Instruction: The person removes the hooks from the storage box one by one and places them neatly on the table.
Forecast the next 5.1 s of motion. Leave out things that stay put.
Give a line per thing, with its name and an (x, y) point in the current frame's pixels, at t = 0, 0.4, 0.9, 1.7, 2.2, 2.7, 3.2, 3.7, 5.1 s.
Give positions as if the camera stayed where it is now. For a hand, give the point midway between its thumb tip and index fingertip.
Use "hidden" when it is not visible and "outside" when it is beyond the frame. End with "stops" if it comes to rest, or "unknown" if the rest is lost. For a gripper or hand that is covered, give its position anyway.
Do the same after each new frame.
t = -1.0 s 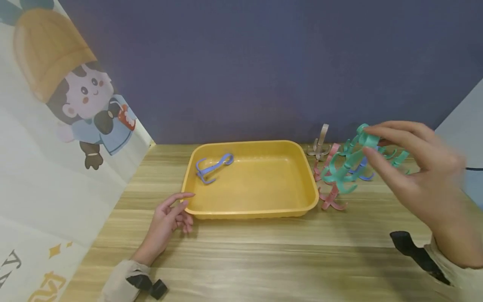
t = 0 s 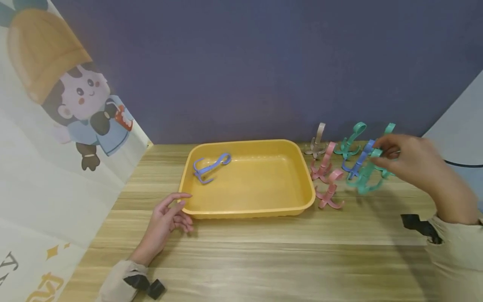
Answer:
green plastic four-prong hook: (368, 174) (364, 183) stops
right hand: (375, 154) (375, 164) (373, 167) (363, 152) (326, 158) (287, 156) (247, 144) (225, 144) (234, 165)

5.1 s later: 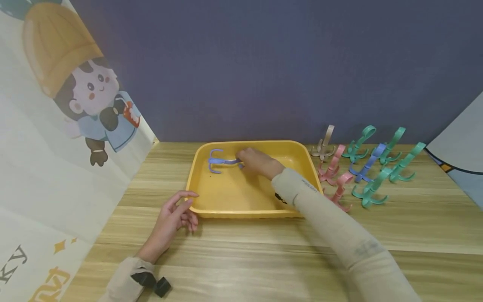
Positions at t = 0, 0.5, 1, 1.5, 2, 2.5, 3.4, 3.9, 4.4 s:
blue plastic four-prong hook: (223, 162) (224, 162) (237, 169) (251, 159) (260, 163) (269, 173) (321, 184) (374, 165) (421, 152)
right hand: (241, 165) (234, 159) (235, 152) (249, 140) (256, 145) (267, 156) (333, 166) (397, 136) (455, 119)

